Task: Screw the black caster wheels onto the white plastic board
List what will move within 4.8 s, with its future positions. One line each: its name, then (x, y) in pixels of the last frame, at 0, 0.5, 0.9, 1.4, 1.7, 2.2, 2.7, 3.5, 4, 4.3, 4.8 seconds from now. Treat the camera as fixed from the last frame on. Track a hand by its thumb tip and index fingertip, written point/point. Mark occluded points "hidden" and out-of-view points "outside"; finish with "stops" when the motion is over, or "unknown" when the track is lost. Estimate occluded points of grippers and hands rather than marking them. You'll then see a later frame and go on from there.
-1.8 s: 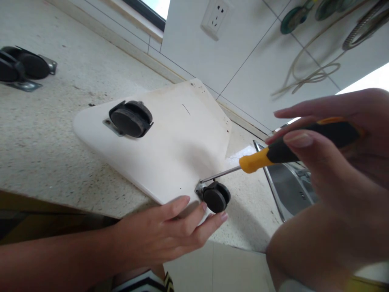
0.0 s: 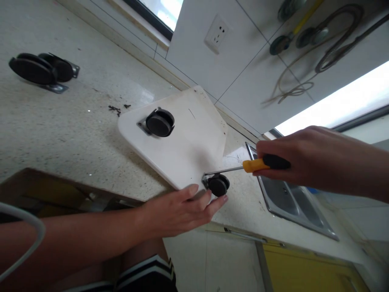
yellow and black screwdriver: (253, 165) (249, 166) (247, 168) (251, 168) (251, 117) (234, 134) (232, 134) (233, 133) (232, 134) (232, 134) (241, 105)
left hand: (201, 214)/(217, 206) (200, 213)/(217, 204) (200, 214)/(217, 204) (199, 213)/(215, 205) (217, 228)/(236, 212) (125, 82)/(119, 85) (129, 100)/(121, 101) (118, 90)/(120, 96) (131, 101)/(129, 106) (129, 95)/(129, 99) (176, 40)/(179, 37)
right hand: (251, 172)/(263, 167) (259, 168)/(258, 166) (258, 165)/(255, 166) (251, 176)/(270, 176) (241, 115)/(244, 128) (229, 131)/(224, 141) (227, 130)/(222, 140) (228, 130)/(224, 140) (228, 129)/(223, 140) (227, 130)/(223, 140) (231, 112)/(236, 114)

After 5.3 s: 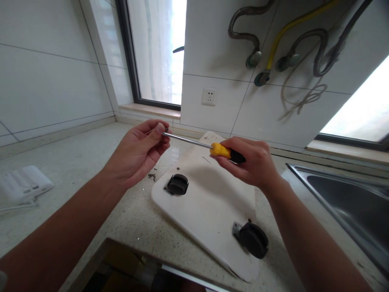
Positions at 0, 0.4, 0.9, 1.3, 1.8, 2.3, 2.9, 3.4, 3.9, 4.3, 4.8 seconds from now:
yellow and black screwdriver: (216, 149) (218, 149) (217, 148) (216, 147) (261, 150) (288, 208) (263, 208) (263, 210) (264, 218) (267, 222) (267, 224)
small dark screw: (163, 133) (168, 130) (168, 131) (167, 126) (195, 133) (232, 231) (230, 240) (230, 241) (230, 244) (229, 247) (228, 250)
left hand: (168, 124)/(163, 128) (167, 125)/(164, 129) (169, 127)/(166, 125) (164, 121)/(162, 114) outside outside outside outside outside stops
right hand: (215, 157)/(221, 154) (216, 155)/(223, 153) (218, 151)/(227, 152) (218, 149)/(226, 152) (255, 159)/(266, 152) (292, 221)/(313, 208) (271, 205)/(286, 198) (275, 219)/(270, 199) (264, 227)/(285, 211) (262, 211)/(306, 209) (261, 198)/(292, 195)

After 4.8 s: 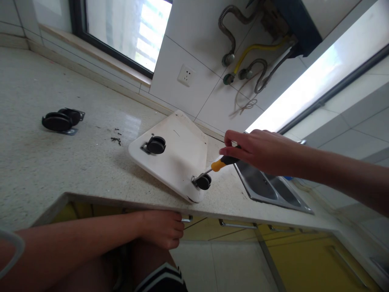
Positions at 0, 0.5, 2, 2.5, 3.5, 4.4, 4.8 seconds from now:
right hand: (220, 149)/(231, 152) (222, 166)/(232, 156) (220, 166)/(230, 154) (228, 180)/(230, 161) (223, 158)/(240, 163) (220, 171)/(232, 162) (220, 161)/(232, 159)

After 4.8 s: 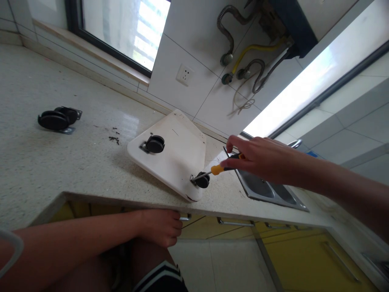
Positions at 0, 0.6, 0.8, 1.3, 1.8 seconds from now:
right hand: (219, 160)/(231, 157) (219, 169)/(226, 157) (218, 154)/(236, 159) (221, 167)/(230, 158) (224, 170)/(226, 154)

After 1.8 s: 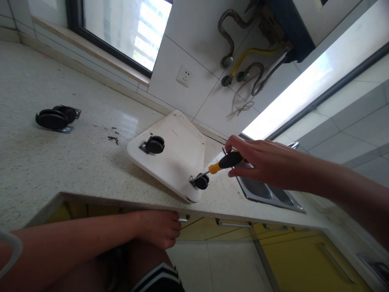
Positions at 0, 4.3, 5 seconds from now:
yellow and black screwdriver: (216, 167) (215, 153) (215, 153)
small dark screw: (191, 182) (200, 160) (198, 164)
left hand: (172, 238)/(165, 239) (189, 212)/(198, 201) (189, 211)/(199, 201)
right hand: (223, 171)/(226, 156) (234, 152)/(231, 159) (229, 157)/(226, 142)

